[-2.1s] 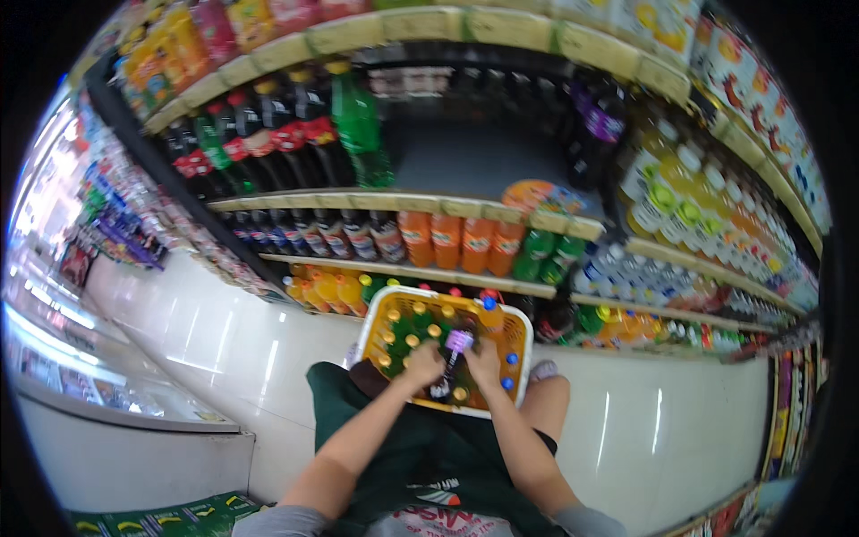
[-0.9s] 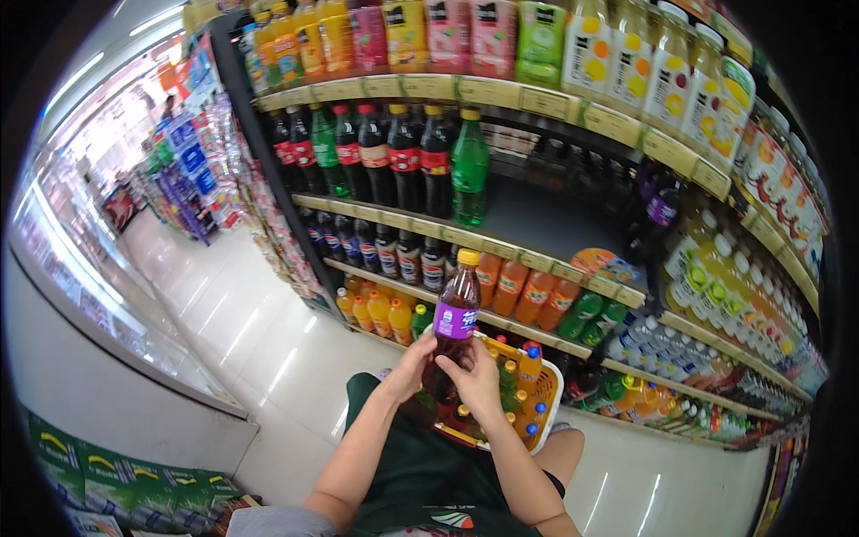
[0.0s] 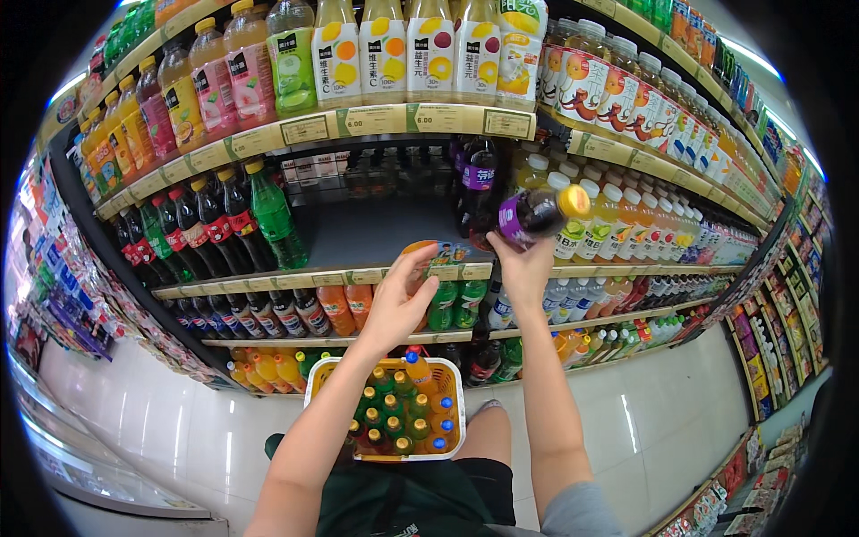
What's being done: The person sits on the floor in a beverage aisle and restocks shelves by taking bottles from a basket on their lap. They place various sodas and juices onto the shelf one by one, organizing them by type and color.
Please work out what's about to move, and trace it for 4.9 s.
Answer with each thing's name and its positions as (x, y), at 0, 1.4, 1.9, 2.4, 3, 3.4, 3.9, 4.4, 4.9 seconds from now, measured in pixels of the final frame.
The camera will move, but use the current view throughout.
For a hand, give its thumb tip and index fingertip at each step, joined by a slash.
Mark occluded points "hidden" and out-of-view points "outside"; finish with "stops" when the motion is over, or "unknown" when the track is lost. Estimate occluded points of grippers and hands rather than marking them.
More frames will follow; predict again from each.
grape Fanta bottle with purple label: (528, 219) (484, 196) stops
orange Fanta bottle with blue cap: (420, 375) (420, 375) (416, 372) (421, 379) (336, 319) (340, 275) (394, 189) (417, 181) (429, 173)
left hand: (434, 280)/(433, 248) (402, 340)/(407, 320) (386, 420)/(389, 411) (377, 403)/(380, 391) (380, 344)/(353, 322) (370, 314)/(347, 285) (408, 222)/(390, 192) (429, 214)/(406, 195) (441, 189)/(417, 174)
right hand: (487, 237)/(520, 220) (472, 297)/(487, 280) (422, 381)/(429, 366) (426, 368)/(425, 355) (361, 277)/(365, 246) (342, 289)/(366, 239) (400, 206)/(418, 162) (431, 221)/(436, 194) (458, 250)/(457, 230)

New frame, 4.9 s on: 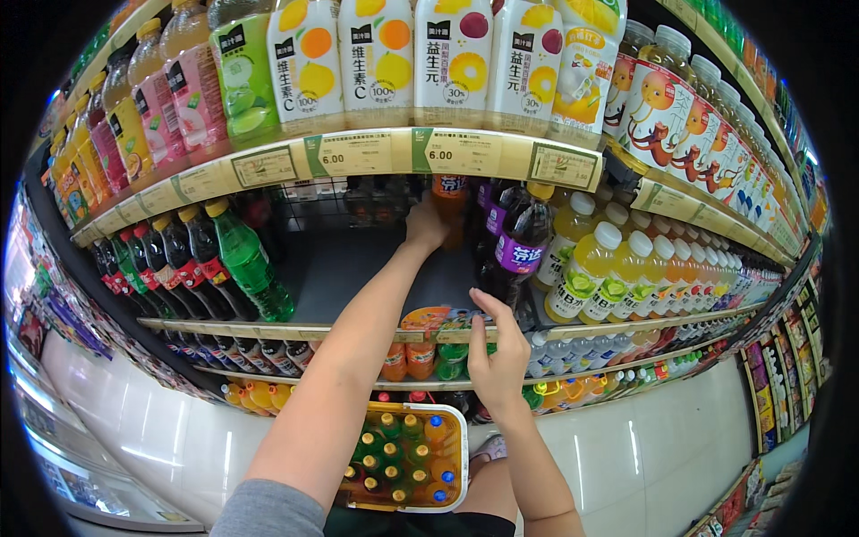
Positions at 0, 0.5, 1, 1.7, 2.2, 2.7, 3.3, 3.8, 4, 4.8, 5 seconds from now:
orange Fanta bottle with blue cap: (443, 478) (443, 478) (443, 478) (440, 456) (405, 427) (391, 272) (440, 217) (456, 211) (451, 208) (460, 204) (460, 204)
left hand: (463, 218)/(434, 197) (451, 228)/(435, 206) (399, 443)/(400, 434) (413, 473)/(409, 454) (421, 435)/(402, 395) (411, 291)/(391, 257) (452, 242)/(425, 217) (465, 229)/(447, 208) (454, 241)/(434, 223) (412, 498)/(416, 489) (413, 494)/(417, 482)
right hand: (480, 318)/(481, 293) (466, 309)/(467, 284) (432, 438)/(432, 427) (445, 440)/(447, 432) (396, 390)/(401, 362) (429, 368)/(445, 309) (458, 352)/(465, 323) (449, 350)/(453, 324) (452, 357)/(456, 333) (436, 489)/(439, 478) (437, 482)/(437, 473)

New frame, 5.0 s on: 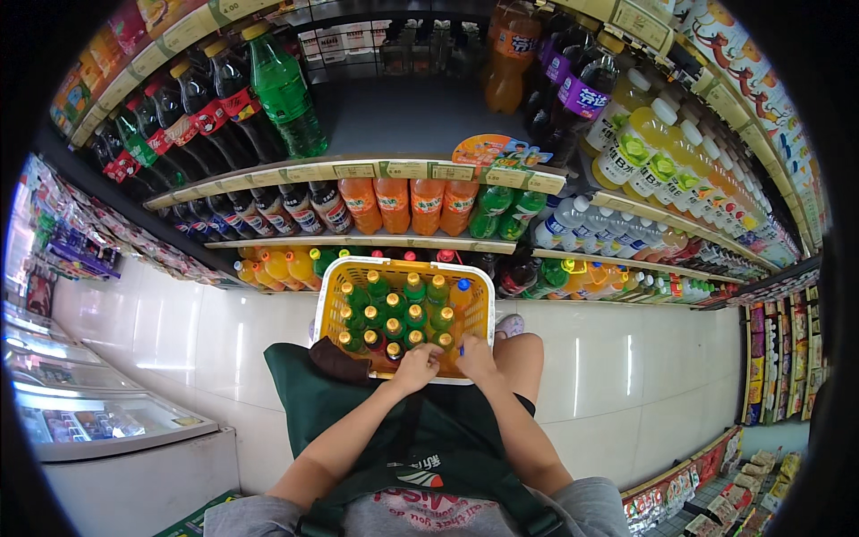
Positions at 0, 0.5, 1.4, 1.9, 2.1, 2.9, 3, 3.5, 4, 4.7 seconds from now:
orange Fanta bottle with blue cap: (460, 356) (444, 315) (418, 202) (497, 63) (508, 67) (517, 66) (513, 56) stops
orange Fanta bottle with blue cap: (462, 297) (462, 297) (462, 297) (462, 297) (462, 297) (462, 297) (462, 297) (458, 298) (468, 322) (450, 259)
left hand: (436, 365)/(439, 351) (458, 334)/(434, 291) (429, 229)/(403, 180) (494, 104)/(469, 63) (499, 106)/(476, 69) (508, 106)/(482, 79) (488, 102)/(463, 79) (420, 322)/(424, 314) (427, 340)/(431, 334) (471, 286)/(442, 243)
right hand: (460, 352)/(460, 343) (445, 269)/(454, 258) (384, 224)/(449, 137) (478, 194)/(516, 138) (505, 200)/(532, 159) (485, 172)/(501, 138) (493, 198)/(504, 174) (457, 299)/(464, 281) (470, 315)/(469, 305) (440, 214)/(458, 199)

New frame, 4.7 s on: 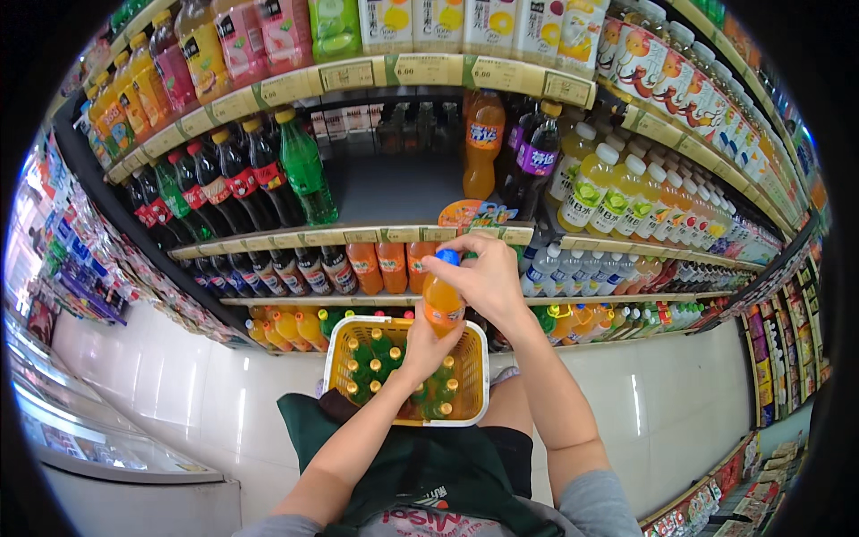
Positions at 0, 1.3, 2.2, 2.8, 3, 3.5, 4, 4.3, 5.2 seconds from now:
orange Fanta bottle with blue cap: (444, 301) (500, 154) (495, 155) (503, 152) stops
green apple Fanta bottle with yellow cap: (444, 409) (444, 409) (444, 409) (444, 409) (444, 409) (444, 409) (433, 404) (419, 378) (409, 302)
left hand: (465, 328)/(439, 294) (505, 189)/(483, 153) (504, 203)/(484, 159) (500, 200)/(485, 163) (467, 200)/(438, 164) (409, 388)/(410, 379) (428, 416)/(425, 400) (435, 398)/(416, 370) (405, 325)/(422, 310)
right hand: (434, 264)/(448, 253) (521, 198)/(545, 182) (509, 196)/(526, 179) (511, 202)/(531, 179) (522, 218)/(549, 196) (446, 393)/(449, 387) (428, 404)/(436, 394) (418, 359)/(429, 354) (399, 303)/(417, 258)

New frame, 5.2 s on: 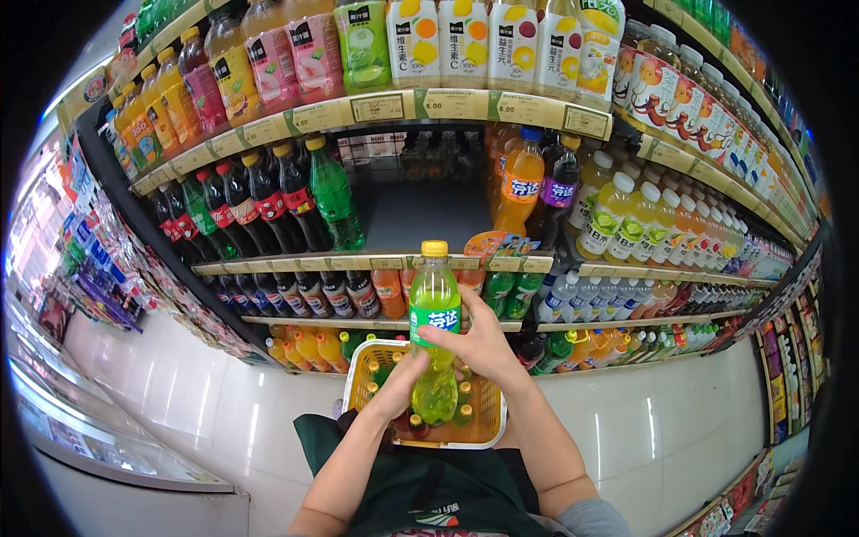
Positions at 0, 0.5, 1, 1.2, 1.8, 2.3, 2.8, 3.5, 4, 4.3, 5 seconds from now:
green apple Fanta bottle with yellow cap: (435, 332) (432, 225) (455, 178) (463, 168) (471, 159) stops
green apple Fanta bottle with yellow cap: (464, 413) (464, 413) (464, 413) (464, 413) (464, 413) (464, 413) (461, 413) (454, 382) (435, 336) (435, 324) (440, 198)
left hand: (427, 351)/(443, 337) (441, 246)/(427, 218) (469, 209)/(444, 188) (474, 198)/(447, 183) (481, 179)/(461, 161) (472, 191)/(453, 181) (443, 408)/(445, 404) (462, 405)/(442, 377) (405, 343)/(452, 349) (426, 342)/(453, 346) (464, 228)/(445, 209)
right hand: (422, 330)/(438, 287) (422, 252)/(453, 198) (458, 260)/(475, 224) (455, 246)/(470, 210) (458, 275)/(467, 244) (459, 284)/(464, 259) (459, 409)/(466, 401) (455, 355)/(471, 351) (451, 334)/(449, 316) (433, 338)/(437, 316) (456, 300)/(467, 260)

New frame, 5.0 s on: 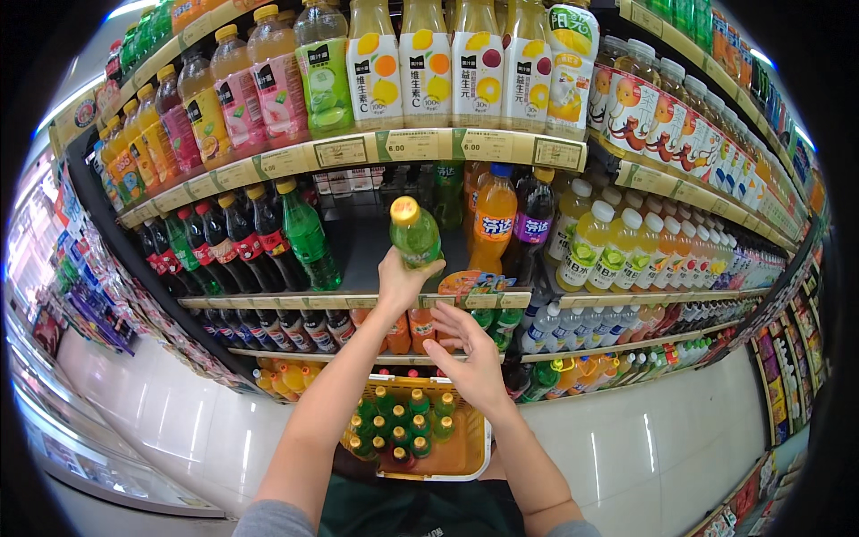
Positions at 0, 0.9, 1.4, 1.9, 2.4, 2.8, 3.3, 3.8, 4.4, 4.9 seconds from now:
green apple Fanta bottle with yellow cap: (415, 238) (448, 202) (450, 198) (450, 196) (450, 196) (450, 196) (450, 196) (450, 196) (450, 196) hidden
green apple Fanta bottle with yellow cap: (444, 427) (444, 427) (444, 427) (444, 427) (447, 432) (435, 425) (408, 387) (406, 334) (421, 236) (442, 208)
left hand: (441, 266)/(422, 246) (461, 224)/(442, 202) (464, 224)/(447, 203) (423, 346)/(422, 333) (424, 467)/(427, 459) (444, 445)/(424, 419) (388, 391)/(428, 392) (427, 370)/(395, 341) (439, 259)/(412, 227) (445, 240)/(425, 206)
right hand: (428, 344)/(440, 302) (435, 310)/(439, 283) (430, 316)/(435, 291) (444, 363)/(447, 351) (440, 436)/(448, 425) (429, 412)/(446, 402) (414, 374)/(422, 354) (385, 354)/(412, 317) (426, 258)/(451, 221) (431, 260)/(452, 228)

